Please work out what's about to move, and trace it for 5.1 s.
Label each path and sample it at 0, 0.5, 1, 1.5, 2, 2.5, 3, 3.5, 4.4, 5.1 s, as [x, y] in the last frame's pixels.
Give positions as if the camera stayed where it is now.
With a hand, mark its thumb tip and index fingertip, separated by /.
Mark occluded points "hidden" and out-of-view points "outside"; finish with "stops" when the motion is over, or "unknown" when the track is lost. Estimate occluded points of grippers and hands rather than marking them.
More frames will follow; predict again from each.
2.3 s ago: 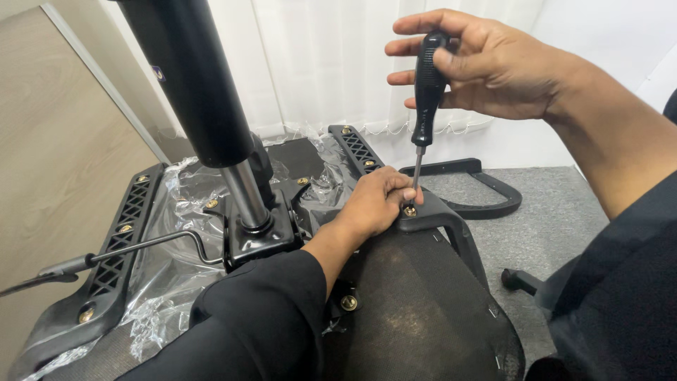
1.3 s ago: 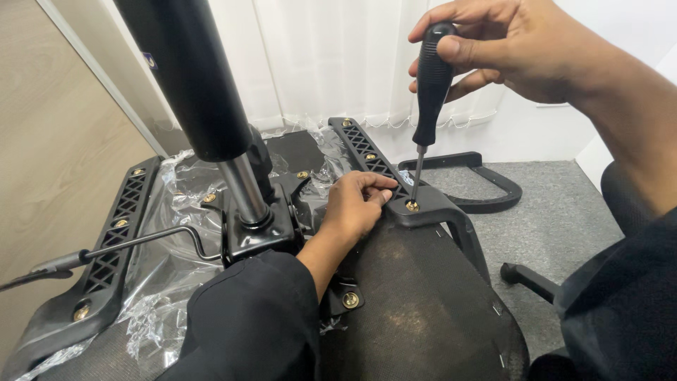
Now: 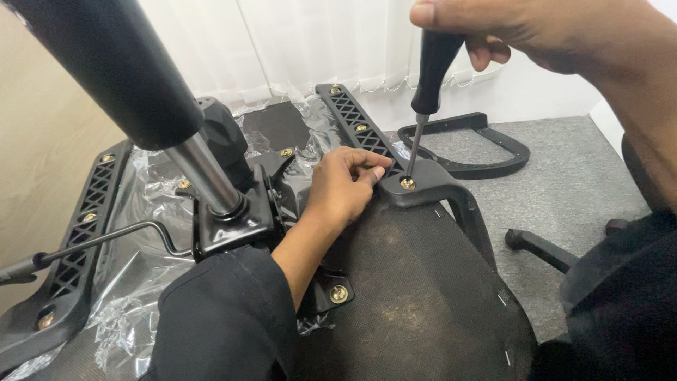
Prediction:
black-handled screwdriver: [428, 87] [426, 82] [424, 81] [420, 81] [427, 82] [431, 72] [432, 70] [438, 71] [430, 70] [425, 70]
right hand: [433, 18]/[449, 36] [464, 12]/[431, 19] [418, 22]/[435, 32] [442, 25]/[427, 37] [423, 36]/[436, 35] outside outside outside outside [406, 24]/outside

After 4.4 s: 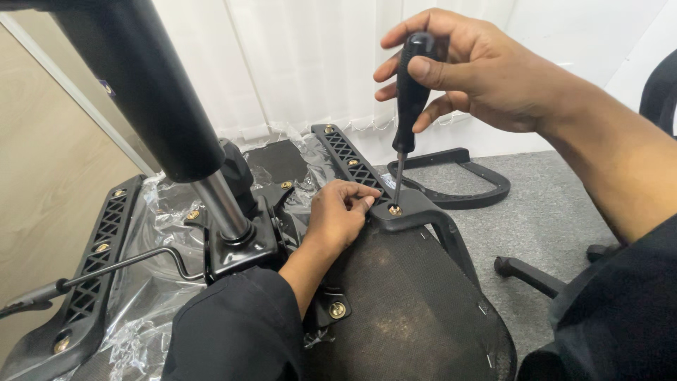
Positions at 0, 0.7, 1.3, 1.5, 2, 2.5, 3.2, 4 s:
black-handled screwdriver: [407, 120] [403, 120] [389, 123] [385, 125] [396, 120] stops
left hand: [372, 199]/[376, 192] [376, 194]/[378, 184] [394, 187]/[398, 181] [391, 187]/[399, 192] [402, 190]/[403, 186] [397, 191]/[408, 195] [396, 186]/[403, 190] [392, 190]/[403, 198]
right hand: [410, 70]/[386, 43] [386, 86]/[393, 53] [406, 74]/[371, 30] [381, 91]/[360, 56] [373, 79]/[394, 61] [376, 83]/[381, 52] [394, 80]/[363, 47] [400, 74]/[383, 53]

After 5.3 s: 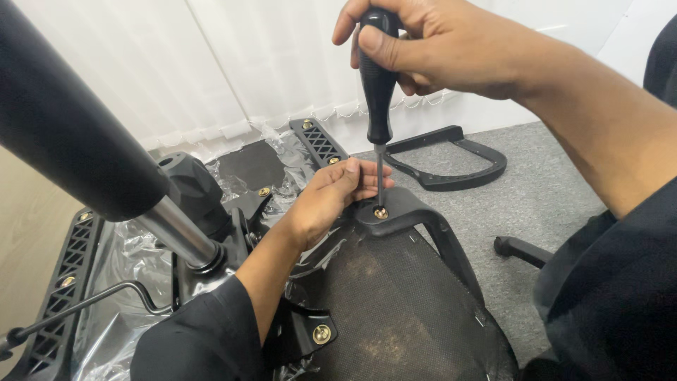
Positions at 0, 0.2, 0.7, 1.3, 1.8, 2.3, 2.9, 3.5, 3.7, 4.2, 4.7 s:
left hand: [356, 156]/[387, 172] [358, 158]/[388, 175] [360, 161]/[388, 177] [370, 171]/[390, 179] [366, 172]/[388, 176] [367, 175]/[388, 177] [372, 181]/[391, 181] [378, 187]/[390, 196] [382, 189]/[389, 181] [382, 186]/[390, 195] [382, 181]/[389, 187]
right hand: [357, 47]/[340, 43] [376, 33]/[347, 41] [330, 66]/[363, 58] [383, 33]/[343, 29] [353, 54]/[371, 31] [370, 59]/[336, 42] [369, 61]/[400, 36] [351, 63]/[375, 39] [339, 62]/[375, 39] [346, 76]/[321, 36] [338, 67]/[349, 36]

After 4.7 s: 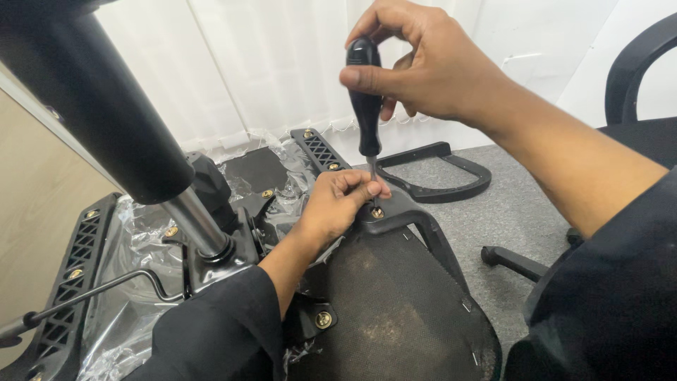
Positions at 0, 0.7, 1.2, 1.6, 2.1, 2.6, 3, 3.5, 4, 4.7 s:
black-handled screwdriver: [369, 125] [379, 122] [366, 123] [384, 122] [378, 122] [380, 123] [373, 124] [372, 123] [379, 125] [378, 123]
right hand: [345, 79]/[355, 53] [342, 77]/[386, 71] [349, 88]/[336, 60] [348, 66]/[386, 66] [356, 84]/[350, 58] [345, 90]/[360, 61] [364, 72]/[343, 44] [337, 83]/[365, 64] [348, 86]/[380, 64] [339, 87]/[380, 71]

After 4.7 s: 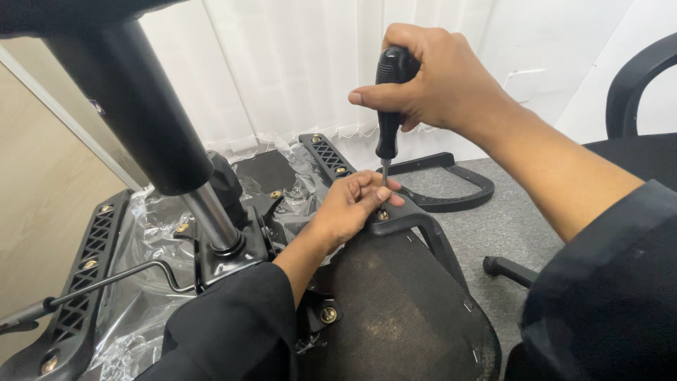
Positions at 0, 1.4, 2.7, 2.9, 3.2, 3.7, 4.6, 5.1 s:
right hand: [354, 95]/[393, 81] [356, 96]/[394, 88] [380, 85]/[360, 67] [376, 89]/[367, 68] [366, 86]/[403, 75] [378, 97]/[351, 63] [370, 93]/[354, 69] [348, 66]/[409, 83]

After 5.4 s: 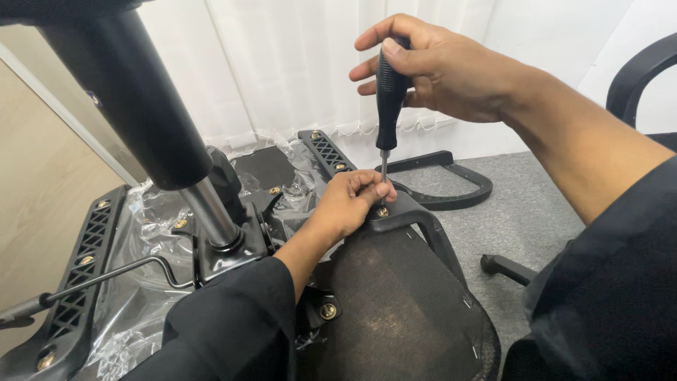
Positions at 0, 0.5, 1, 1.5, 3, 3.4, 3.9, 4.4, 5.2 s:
left hand: [386, 185]/[392, 192] [382, 178]/[395, 176] [356, 178]/[366, 170] [358, 191]/[355, 176] stops
right hand: [385, 47]/[363, 49] [374, 92]/[392, 70] [393, 73]/[369, 35] [373, 81]/[382, 44] [414, 41]/[394, 40] [382, 58]/[378, 36] [415, 49]/[379, 37] [376, 71]/[377, 45] [393, 57]/[368, 39]

